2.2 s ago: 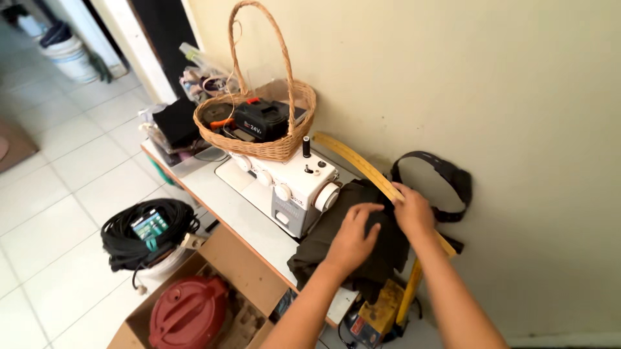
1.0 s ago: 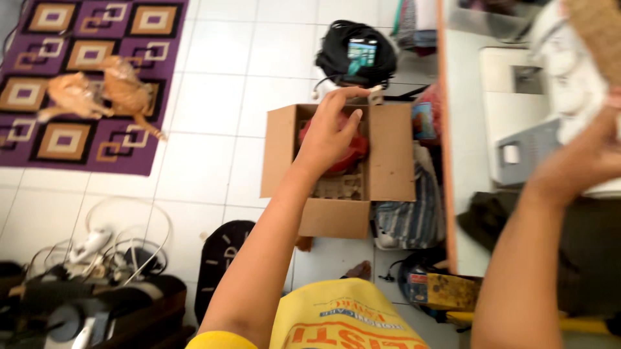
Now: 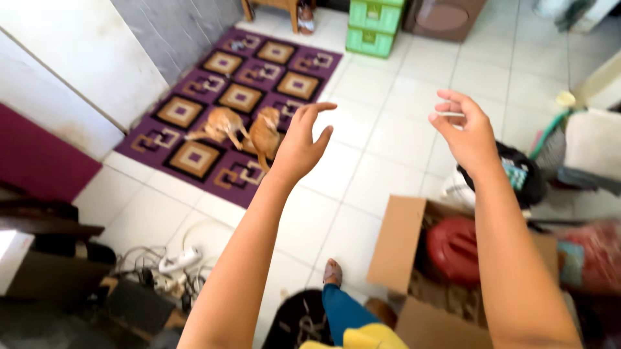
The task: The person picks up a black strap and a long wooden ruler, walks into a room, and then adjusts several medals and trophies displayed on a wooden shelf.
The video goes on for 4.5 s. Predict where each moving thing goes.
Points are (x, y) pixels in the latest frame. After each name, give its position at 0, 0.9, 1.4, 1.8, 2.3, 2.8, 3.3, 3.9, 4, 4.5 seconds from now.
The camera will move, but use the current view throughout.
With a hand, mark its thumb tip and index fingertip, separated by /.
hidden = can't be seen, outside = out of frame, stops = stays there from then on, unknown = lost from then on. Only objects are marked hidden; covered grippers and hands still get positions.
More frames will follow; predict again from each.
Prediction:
left hand: (330, 130)/(331, 107) outside outside outside outside outside outside outside outside outside
right hand: (432, 119)/(440, 95) outside outside outside outside outside outside outside outside outside

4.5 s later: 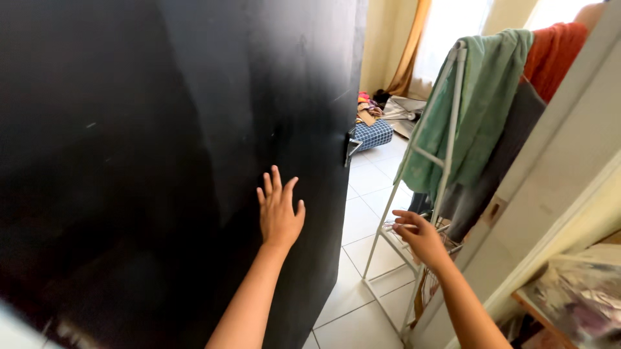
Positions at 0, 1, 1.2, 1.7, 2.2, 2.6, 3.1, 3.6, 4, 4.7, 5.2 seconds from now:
black door: (194, 165) (239, 99) (244, 91) (258, 80) hidden hidden hidden hidden hidden hidden hidden
left hand: (300, 202)/(293, 178) (334, 135)/(328, 112) (347, 132)/(345, 110) (354, 98)/(353, 87) (357, 82)/(358, 78) (363, 83)/(365, 79) (366, 75)/(366, 72) (363, 72)/(363, 70) (365, 79)/(365, 76) (363, 99)/(363, 99) (358, 108)/(358, 108)
right hand: (394, 226)/(393, 212) (359, 152)/(362, 149) (362, 138)/(365, 135) (373, 94)/(376, 92) (390, 95)/(392, 95) (400, 94)/(402, 95) (399, 75)/(399, 75) (387, 80)/(388, 82) (383, 98)/(384, 99) (371, 119)/(371, 119) (367, 128)/(368, 128)

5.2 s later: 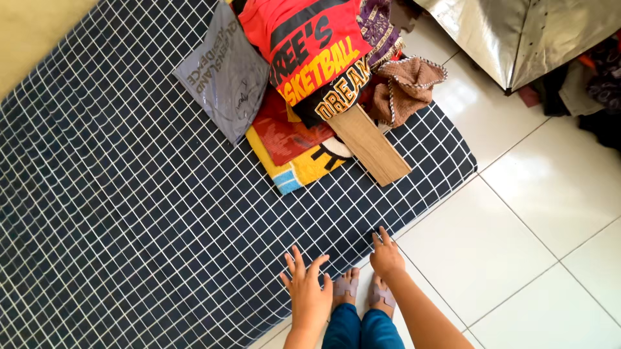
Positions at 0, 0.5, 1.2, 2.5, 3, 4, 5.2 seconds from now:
thin black hair tie: (376, 231) (439, 226) hidden hidden hidden hidden hidden
left hand: (326, 276)/(327, 258) (422, 254)/(420, 232) unknown
right hand: (374, 254)/(374, 233) (451, 229)/(453, 221) unknown

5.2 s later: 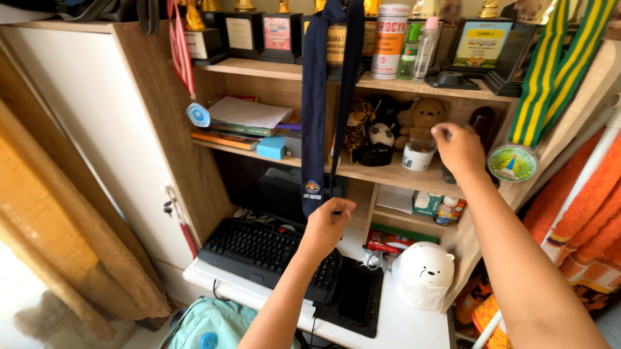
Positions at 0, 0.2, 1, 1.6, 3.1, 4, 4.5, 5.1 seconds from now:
navy blue necktie: (315, 107) (315, 107) (315, 107) (315, 107) (342, 94) (398, 41) (397, 18) (387, 17)
left hand: (347, 214)/(350, 208) (320, 206)/(323, 197) outside outside (265, 174)/(273, 163) (301, 80)/(302, 56) (306, 78)/(306, 39) (312, 90)/(311, 43)
right hand: (433, 128)/(437, 127) (392, 125)/(396, 126) outside outside (399, 163)/(414, 148) outside outside outside

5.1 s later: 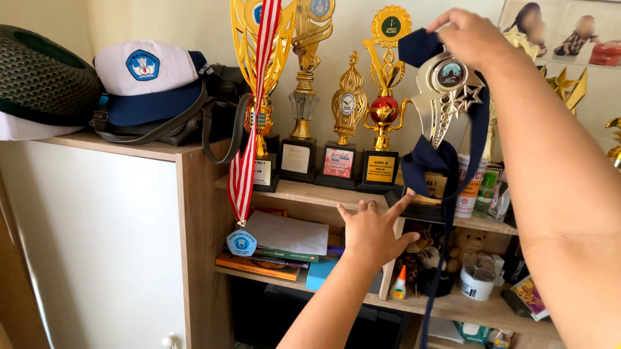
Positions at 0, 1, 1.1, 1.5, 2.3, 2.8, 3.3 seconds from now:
navy blue necktie: (456, 165) (435, 200) (435, 200) (439, 214) (441, 217) (445, 212) (441, 155)
left hand: (417, 240)/(411, 192) (417, 243)/(410, 195) (417, 243)/(410, 194) (417, 243)/(411, 195) (410, 246)/(411, 197) (408, 243)/(407, 197) (415, 241)/(400, 184)
right hand: (443, 35)/(435, 31) (455, 206)/(472, 202) (467, 246)/(481, 246) (425, 301)/(429, 303) (422, 301)/(421, 293) (500, 290)/(502, 285) (440, 83)/(456, 68)

